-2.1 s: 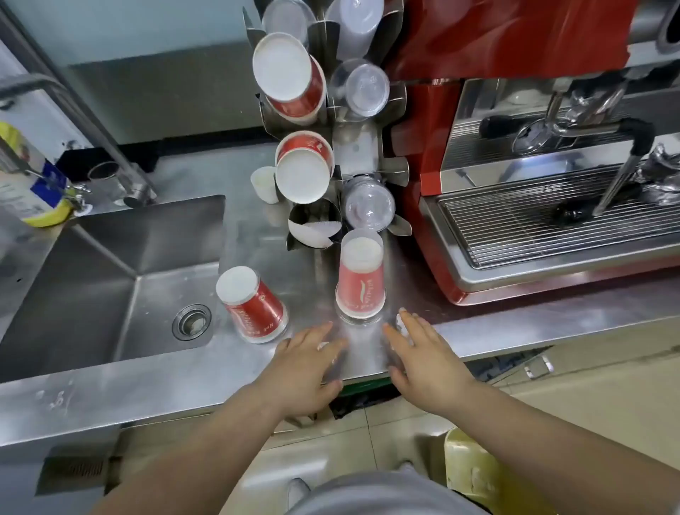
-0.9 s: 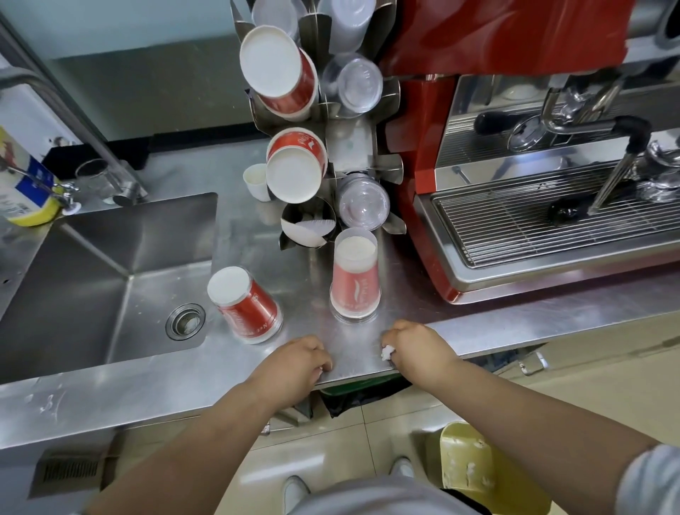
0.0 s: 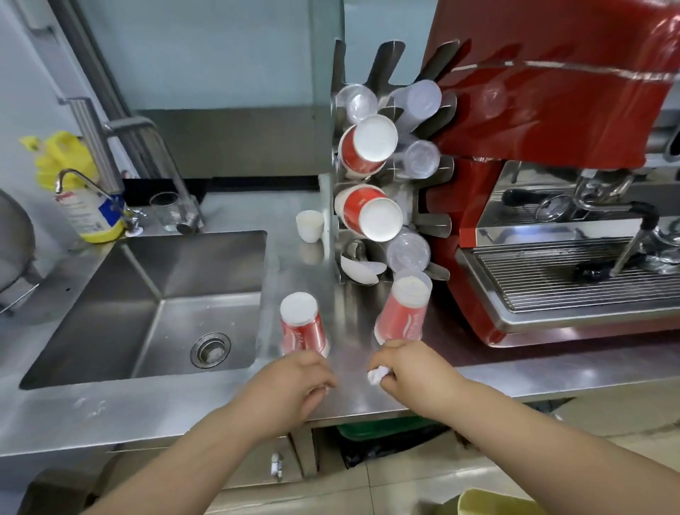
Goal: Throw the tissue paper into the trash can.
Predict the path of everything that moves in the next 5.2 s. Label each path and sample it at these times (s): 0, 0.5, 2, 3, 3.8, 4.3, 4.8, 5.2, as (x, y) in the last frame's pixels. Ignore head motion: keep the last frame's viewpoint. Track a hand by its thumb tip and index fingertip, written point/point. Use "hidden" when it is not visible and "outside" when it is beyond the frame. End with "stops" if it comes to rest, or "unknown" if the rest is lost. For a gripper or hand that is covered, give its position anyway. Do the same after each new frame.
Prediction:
crumpled white tissue: (377, 375) (344, 362) outside outside outside hidden hidden hidden
small white tissue: hidden hidden (602, 500) outside hidden hidden hidden hidden
left hand: (324, 391)/(337, 387) (275, 356)/(293, 358) (613, 510)/(612, 512) outside outside outside outside outside
right hand: (381, 374)/(367, 374) (351, 355)/(338, 358) outside outside outside outside outside outside

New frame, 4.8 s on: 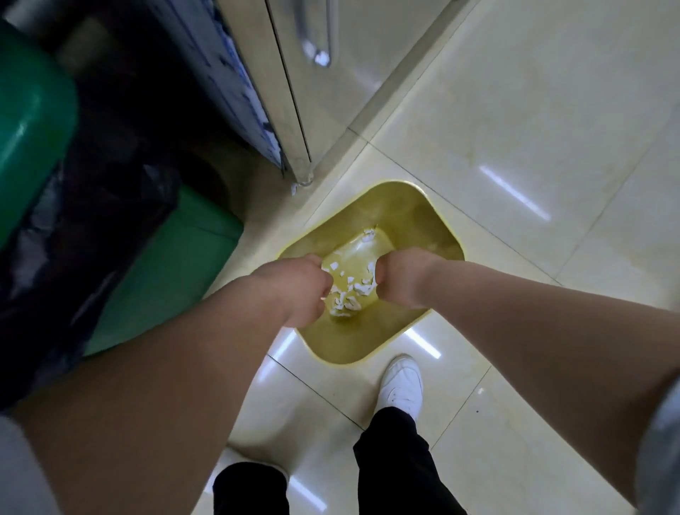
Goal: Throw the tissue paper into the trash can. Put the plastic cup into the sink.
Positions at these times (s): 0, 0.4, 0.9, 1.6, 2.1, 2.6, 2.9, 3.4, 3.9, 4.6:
left hand: (322, 296)/(325, 288) (201, 383)/(238, 332) unknown
right hand: (384, 282)/(391, 284) (355, 315)/(351, 302) unknown

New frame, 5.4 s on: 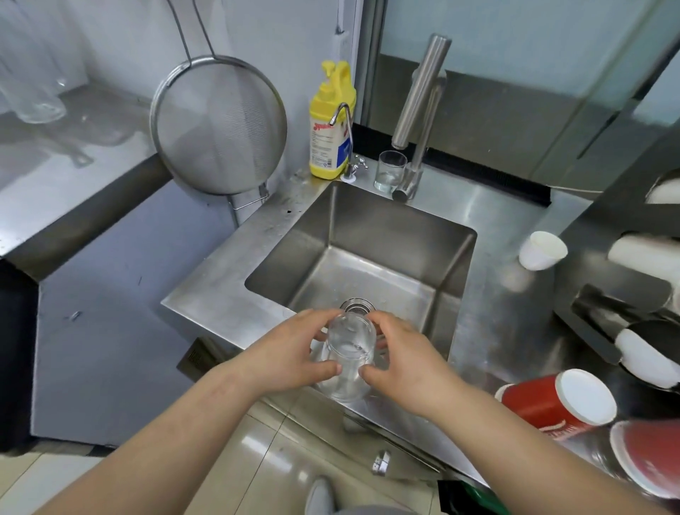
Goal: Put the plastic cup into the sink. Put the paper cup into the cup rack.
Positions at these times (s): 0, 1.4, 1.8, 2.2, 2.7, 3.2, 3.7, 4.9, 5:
red paper cup: (555, 406) (555, 406) (555, 406) (565, 419) (601, 410) outside (562, 381) (474, 421) (479, 424)
left hand: (343, 364)/(352, 312) (512, 389)/(522, 359) (571, 419)/(591, 353) (578, 426)/(596, 396) (606, 413)/(636, 376) outside (568, 389)/(583, 323) (460, 412)/(475, 360) (462, 405)/(476, 357)
right hand: (360, 367)/(360, 316) (586, 421)/(551, 373) (638, 441)/(629, 405) (591, 431)/(587, 395) (635, 424)/(623, 382) outside (582, 388)/(575, 320) (486, 413)/(472, 371) (496, 413)/(480, 361)

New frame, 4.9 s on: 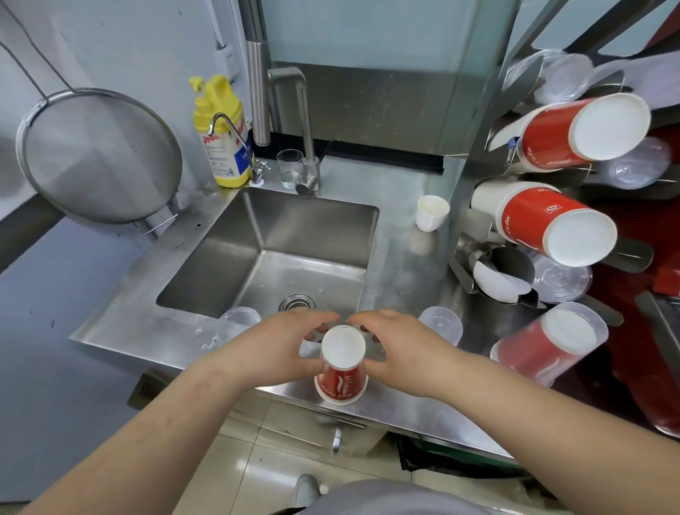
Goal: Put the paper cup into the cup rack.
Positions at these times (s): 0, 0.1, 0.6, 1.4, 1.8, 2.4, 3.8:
red paper cup: (342, 365) (343, 366) (369, 364) stops
frosted plastic cup: (550, 344) (550, 344) (550, 344) (584, 351) (588, 354) (579, 362) (601, 364)
red paper cup: (545, 347) (545, 347) (545, 347) (545, 347) (545, 347) (626, 373) (620, 378)
left hand: (332, 362)/(345, 315) (330, 355)/(344, 312) (416, 311)/(442, 289) (574, 354)/(592, 315) (587, 356)/(598, 319) (593, 360)/(594, 319) (618, 364)/(627, 318)
right hand: (354, 357)/(342, 325) (358, 354)/(346, 315) (485, 370)/(468, 347) (581, 362)/(585, 300) (576, 363)/(582, 311) (540, 417)/(572, 344) (555, 414)/(584, 354)

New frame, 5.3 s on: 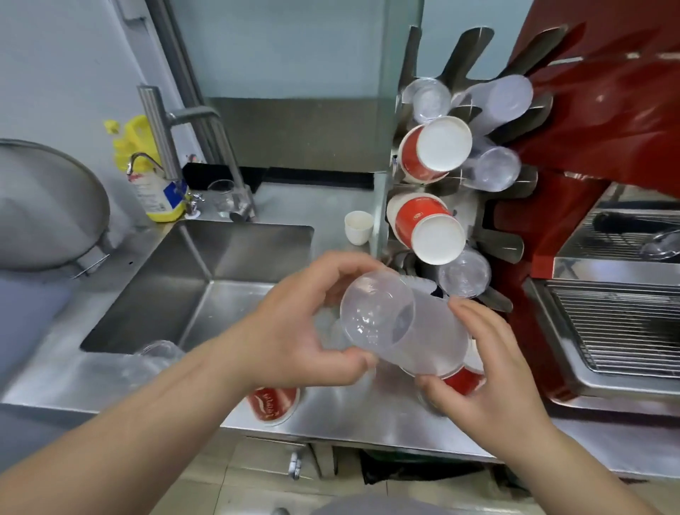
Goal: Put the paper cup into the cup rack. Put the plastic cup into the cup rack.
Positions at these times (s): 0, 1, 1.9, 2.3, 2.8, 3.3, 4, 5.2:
frosted plastic cup: (404, 323) (335, 317) (335, 354) (335, 353) (340, 350) stops
red paper cup: (464, 374) (464, 374) (464, 374) (464, 374) (464, 374) (464, 374) (474, 378) (504, 354)
left hand: (374, 344)/(385, 265) (333, 316)/(338, 274) (336, 353)/(346, 310) (336, 354)/(347, 313) (345, 339)/(358, 299) (435, 357)/(449, 323) (489, 384)/(489, 341) (517, 357)/(507, 299)
right hand: (421, 377)/(445, 300) (350, 356)/(354, 304) (357, 364)/(354, 330) (355, 361)/(354, 330) (365, 332)/(365, 321) (500, 326)/(469, 307) (474, 423)/(466, 373) (473, 407)/(486, 323)

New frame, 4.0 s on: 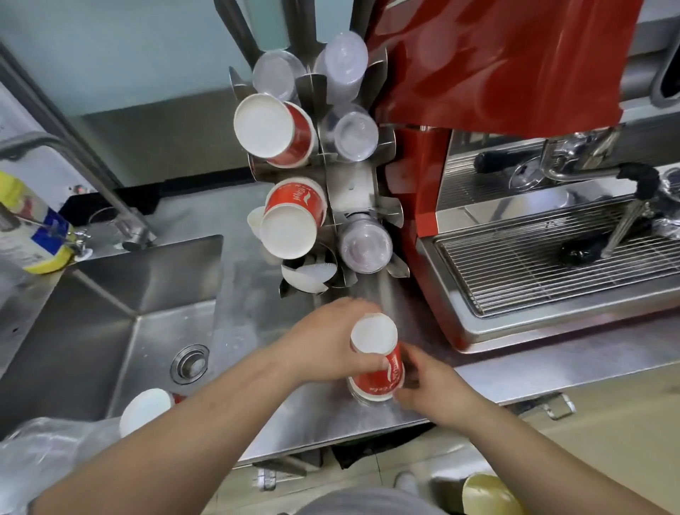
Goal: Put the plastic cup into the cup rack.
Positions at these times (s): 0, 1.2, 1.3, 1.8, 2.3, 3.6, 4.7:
red paper cup: (376, 357) (375, 334) (367, 327) (270, 351) (1, 422) (137, 437) (116, 443)
left hand: (387, 360)/(385, 314) (379, 336)/(369, 276) (367, 333)/(356, 272) (232, 365)/(233, 294) outside (130, 441)/(141, 384) (120, 435)/(150, 383)
right hand: (390, 398)/(381, 348) (372, 389)/(377, 298) (372, 382)/(373, 292) (310, 396)/(301, 302) (106, 463)/(79, 370) (171, 453)/(176, 406) (153, 428)/(152, 386)

